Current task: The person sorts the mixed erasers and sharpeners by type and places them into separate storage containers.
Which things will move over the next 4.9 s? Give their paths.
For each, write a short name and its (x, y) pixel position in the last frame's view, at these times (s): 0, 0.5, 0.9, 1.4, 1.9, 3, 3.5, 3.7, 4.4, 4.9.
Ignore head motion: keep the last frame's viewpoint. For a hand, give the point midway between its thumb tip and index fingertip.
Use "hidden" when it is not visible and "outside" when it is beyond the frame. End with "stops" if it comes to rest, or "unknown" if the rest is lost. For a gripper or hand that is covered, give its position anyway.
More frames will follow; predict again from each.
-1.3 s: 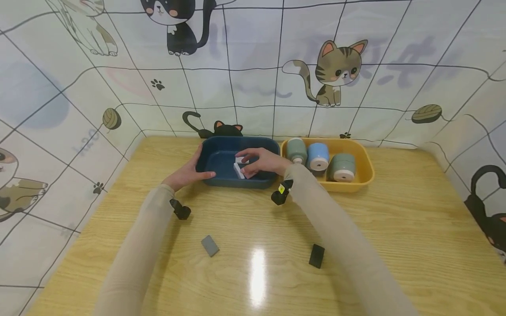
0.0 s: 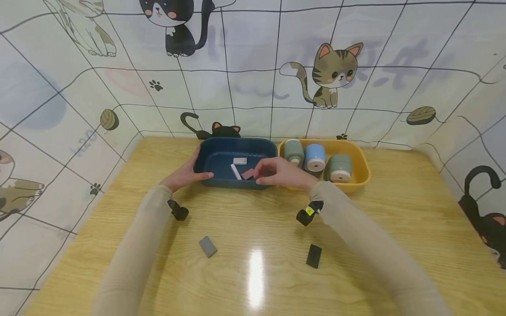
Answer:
right hand: (259, 180) (266, 191) (271, 201) (278, 212) (283, 219) (300, 238) (308, 250) (310, 253) (314, 262) (314, 258)

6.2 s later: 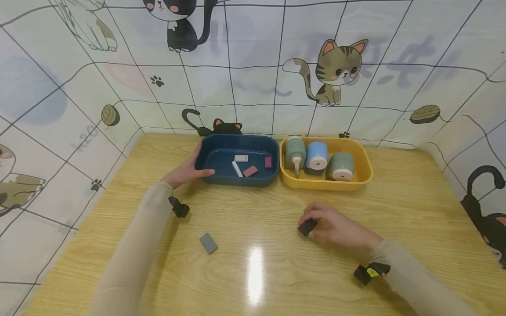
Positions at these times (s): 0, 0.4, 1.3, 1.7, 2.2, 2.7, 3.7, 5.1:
black eraser: (308, 226) (302, 217) (287, 204) (277, 200) (269, 192) (261, 177) (257, 164) (252, 169)
right hand: (306, 231) (302, 222) (285, 207) (276, 203) (269, 194) (259, 180) (257, 165) (255, 168)

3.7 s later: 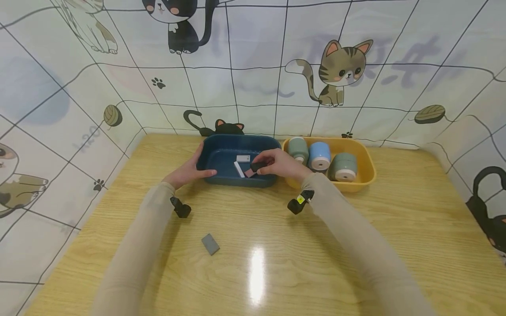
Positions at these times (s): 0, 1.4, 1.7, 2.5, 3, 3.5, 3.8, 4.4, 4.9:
right hand: (259, 168) (257, 171) (253, 177) (250, 196) (242, 204) (233, 211) (230, 215) (222, 227) (212, 238)

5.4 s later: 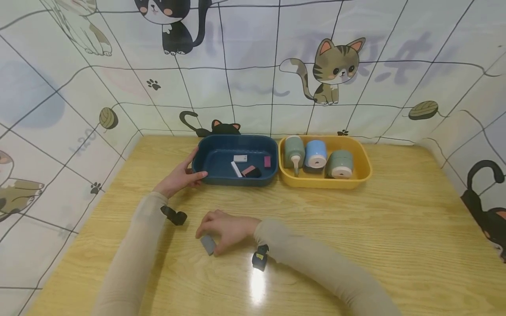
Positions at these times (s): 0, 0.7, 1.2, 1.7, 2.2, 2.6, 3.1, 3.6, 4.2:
gray eraser: (208, 244) (209, 244) (211, 240) (214, 233) (216, 225) (219, 218) (222, 209) (223, 198) (221, 188)
right hand: (209, 246) (211, 247) (212, 244) (215, 237) (218, 228) (220, 221) (224, 211) (224, 199) (222, 191)

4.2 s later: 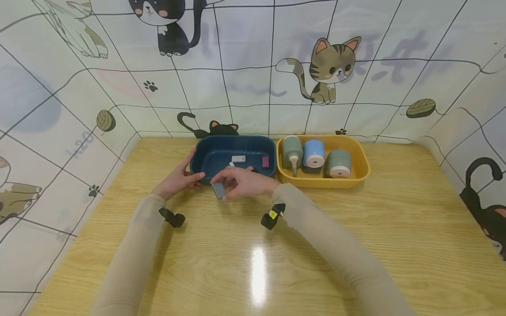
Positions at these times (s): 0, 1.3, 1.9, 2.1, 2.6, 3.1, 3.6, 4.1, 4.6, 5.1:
gray eraser: (218, 189) (218, 172) (214, 169) (209, 171) stops
right hand: (220, 192) (218, 173) (217, 166) (218, 167) (222, 169) (230, 172) (235, 175) (240, 179) (255, 179) (273, 174)

